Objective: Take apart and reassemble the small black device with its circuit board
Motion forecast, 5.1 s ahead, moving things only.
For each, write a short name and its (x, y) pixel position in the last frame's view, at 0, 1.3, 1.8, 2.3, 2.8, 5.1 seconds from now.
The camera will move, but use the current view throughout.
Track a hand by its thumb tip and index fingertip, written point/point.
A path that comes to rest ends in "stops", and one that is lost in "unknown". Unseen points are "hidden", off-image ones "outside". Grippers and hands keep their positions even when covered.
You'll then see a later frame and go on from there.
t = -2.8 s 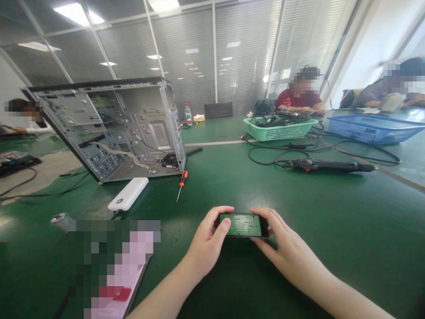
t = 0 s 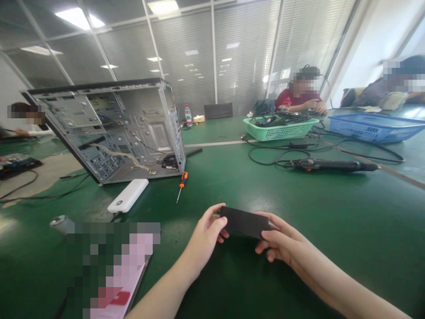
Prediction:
black plastic device casing: (244, 223) (256, 229) (250, 226) (247, 228) (230, 234) (246, 228)
green circuit board: hidden (253, 215) (248, 224) (247, 225) (242, 229) hidden
left hand: (227, 219)/(227, 207) (239, 227)/(236, 218) (238, 238)/(233, 216) (241, 244)/(236, 221) (238, 245)/(234, 219) (237, 243)/(231, 218)
right hand: (258, 230)/(254, 216) (261, 227)/(264, 216) (261, 234)/(258, 212) (260, 233)/(252, 211) (236, 231)/(231, 223) unknown

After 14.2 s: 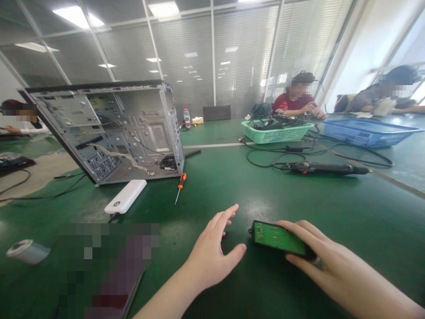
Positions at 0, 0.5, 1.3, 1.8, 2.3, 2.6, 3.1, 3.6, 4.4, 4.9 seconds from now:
black plastic device casing: (282, 243) (245, 228) (247, 228) (249, 222) (249, 228) (252, 227) (245, 229) (244, 228) (252, 227) (248, 229)
green circuit board: (279, 237) (244, 225) (243, 216) (247, 221) (244, 214) hidden hidden hidden (250, 225) (246, 226)
left hand: (241, 247)/(237, 208) (236, 241)/(235, 217) (237, 235)/(228, 211) (232, 233)/(233, 218) (233, 230)/(231, 207) (239, 231)/(234, 214) (220, 210)/(226, 236) (220, 209)/(226, 231) (235, 240)/(236, 214) (228, 236)/(235, 211)
right hand: (290, 251)/(275, 225) (257, 234)/(257, 215) (258, 229)/(257, 218) (262, 230)/(260, 212) (257, 225)/(256, 219) (261, 216)/(259, 225) (263, 217)/(269, 253) (265, 216)/(261, 238) (264, 236)/(258, 207) (258, 239)/(254, 219)

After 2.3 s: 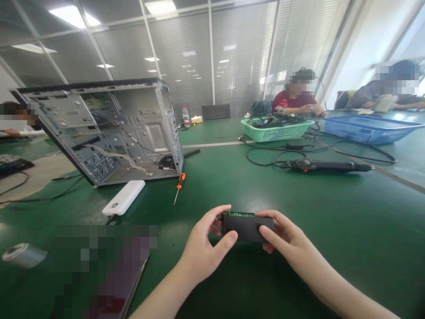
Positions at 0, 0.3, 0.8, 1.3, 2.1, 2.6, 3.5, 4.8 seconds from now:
black plastic device casing: (248, 229) (251, 228) (244, 231) (243, 230) (251, 227) (247, 230) (242, 236) (238, 233)
green circuit board: (242, 214) hidden hidden hidden (249, 226) (245, 227) (244, 230) hidden
left hand: (232, 232)/(230, 208) (237, 232)/(233, 214) (218, 211)/(225, 237) (218, 210)/(224, 232) (234, 242)/(235, 214) (226, 237)/(233, 211) (235, 248)/(230, 223) (233, 246)/(230, 223)
right hand: (256, 226)/(255, 219) (260, 217)/(259, 226) (262, 218)/(269, 255) (264, 217)/(261, 239) (263, 237)/(258, 207) (258, 240)/(253, 220) (248, 236)/(238, 216) unknown

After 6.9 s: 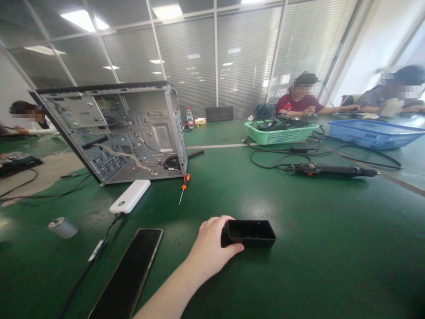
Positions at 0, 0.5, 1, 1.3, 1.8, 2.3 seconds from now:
black plastic device casing: (249, 232) (247, 214) (251, 220) (250, 219) (251, 214) (249, 223)
left hand: (240, 249)/(236, 225) (236, 228)/(230, 206) (232, 229)/(230, 208) (231, 228)/(231, 207) (234, 226)/(228, 198) (234, 218)/(231, 233)

